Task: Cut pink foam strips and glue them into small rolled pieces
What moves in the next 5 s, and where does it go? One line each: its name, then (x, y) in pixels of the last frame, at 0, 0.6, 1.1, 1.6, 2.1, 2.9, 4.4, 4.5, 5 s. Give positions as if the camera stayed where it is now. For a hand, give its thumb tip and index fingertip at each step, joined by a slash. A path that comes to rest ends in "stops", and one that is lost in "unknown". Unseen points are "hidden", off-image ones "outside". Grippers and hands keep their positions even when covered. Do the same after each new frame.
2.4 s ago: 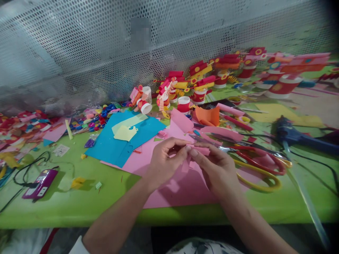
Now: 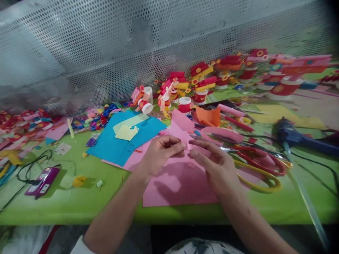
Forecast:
small pink foam strip: (186, 147) (194, 137) (185, 149) (185, 156) (185, 154) (189, 148) (187, 143) stops
left hand: (188, 143)/(184, 146) (190, 143)/(186, 147) (185, 140)/(180, 147) (191, 141)/(181, 150) (191, 141)/(185, 149) (192, 142)/(188, 148) (193, 146)/(189, 148) (192, 145)/(188, 146) (193, 148)/(189, 149)
right hand: (189, 149)/(191, 142) (188, 148)/(192, 143) (188, 150)/(184, 143) (188, 149)/(188, 148) (189, 148)/(190, 146) (191, 148)/(193, 147) stops

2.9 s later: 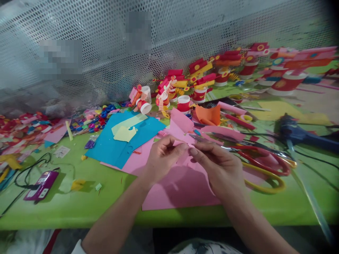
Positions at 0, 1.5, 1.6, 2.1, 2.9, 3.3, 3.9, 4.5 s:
small pink foam strip: (188, 150) (185, 144) (184, 143) (186, 143) (184, 150) (183, 157) (190, 155) (189, 150)
left hand: (190, 144)/(186, 149) (192, 147)/(188, 149) (191, 146)/(187, 147) (192, 149)/(188, 150) (178, 139)/(180, 142) (187, 146)/(183, 147) (191, 145)/(187, 149) (188, 144)/(186, 147)

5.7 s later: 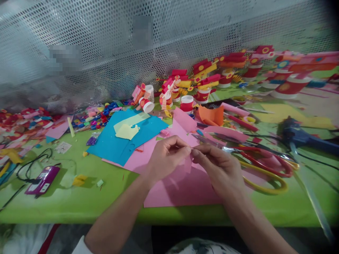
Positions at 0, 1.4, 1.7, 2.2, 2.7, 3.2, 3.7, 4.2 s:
small pink foam strip: (189, 158) (194, 139) (199, 138) (194, 139) (192, 142) (186, 151) stops
left hand: (191, 148)/(191, 153) (189, 140)/(184, 144) (194, 144)/(188, 147) (193, 144)/(189, 149) (189, 145)/(186, 149) (190, 139)/(184, 148) (193, 147)/(187, 151) (195, 146)/(189, 152)
right hand: (191, 151)/(191, 154) (197, 148)/(193, 147) (194, 147)/(197, 147) (190, 148)/(192, 147) (190, 150)/(191, 145) (190, 151)/(188, 148) (189, 151)/(191, 143) (192, 151)/(192, 145)

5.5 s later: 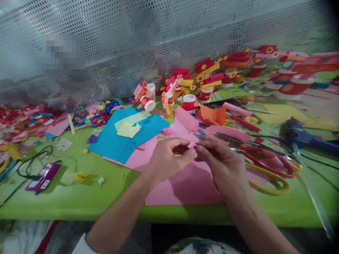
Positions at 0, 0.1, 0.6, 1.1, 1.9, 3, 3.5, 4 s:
left hand: (197, 151)/(198, 148) (199, 150)/(198, 145) (198, 144)/(194, 149) (196, 150)/(190, 150) (199, 148)/(195, 145) (202, 149)/(199, 143) (205, 148)/(197, 148) (205, 152)/(198, 147)

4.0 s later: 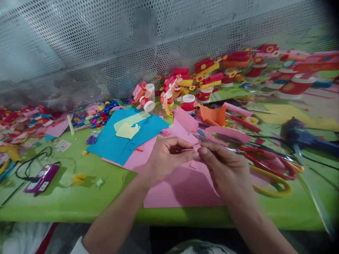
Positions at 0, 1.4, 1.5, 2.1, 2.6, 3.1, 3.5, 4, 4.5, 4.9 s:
small pink foam strip: (197, 147) (185, 147) (187, 143) (193, 143) (195, 143) (196, 145) (197, 145) (196, 143) (197, 150) (196, 155)
left hand: (204, 154)/(197, 148) (193, 154)/(190, 151) (197, 150)/(189, 143) (194, 147)/(192, 150) (196, 147)/(193, 146) (199, 147)/(192, 145) (200, 147)/(193, 147) (202, 149)/(194, 148) (196, 145)/(201, 146) (199, 150)/(194, 146)
right hand: (199, 150)/(201, 145) (191, 151)/(192, 151) (196, 149)/(196, 148) (198, 148)/(198, 143) (198, 150)/(200, 147) (205, 147)/(200, 146) (202, 150)/(201, 149) (199, 148)/(199, 149) (197, 149)/(198, 148) (196, 152)/(194, 149)

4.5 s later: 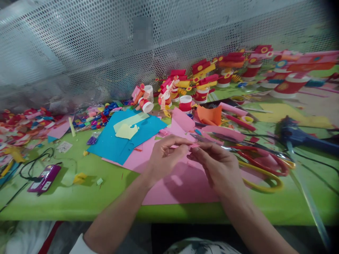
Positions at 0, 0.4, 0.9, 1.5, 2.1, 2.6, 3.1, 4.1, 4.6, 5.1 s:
small pink foam strip: (191, 148) (190, 153) (189, 152) (189, 149) (190, 145) (191, 145) (187, 145) (187, 141) (190, 148) (187, 152)
left hand: (189, 144)/(195, 145) (193, 148)/(189, 145) (193, 147)/(191, 147) (191, 146)/(190, 147) (195, 150)/(191, 143) (195, 150)/(190, 142) (191, 145)/(185, 141) (190, 143)/(186, 139) (192, 151)/(190, 149) (187, 147)/(183, 149)
right hand: (191, 147)/(192, 146) (190, 150)/(188, 148) (190, 150)/(188, 149) (190, 152)/(190, 147) (192, 150)/(193, 144) (191, 149)/(190, 144) (186, 148)/(186, 143) (185, 150)/(187, 144) (188, 151)/(193, 138) (192, 153)/(185, 151)

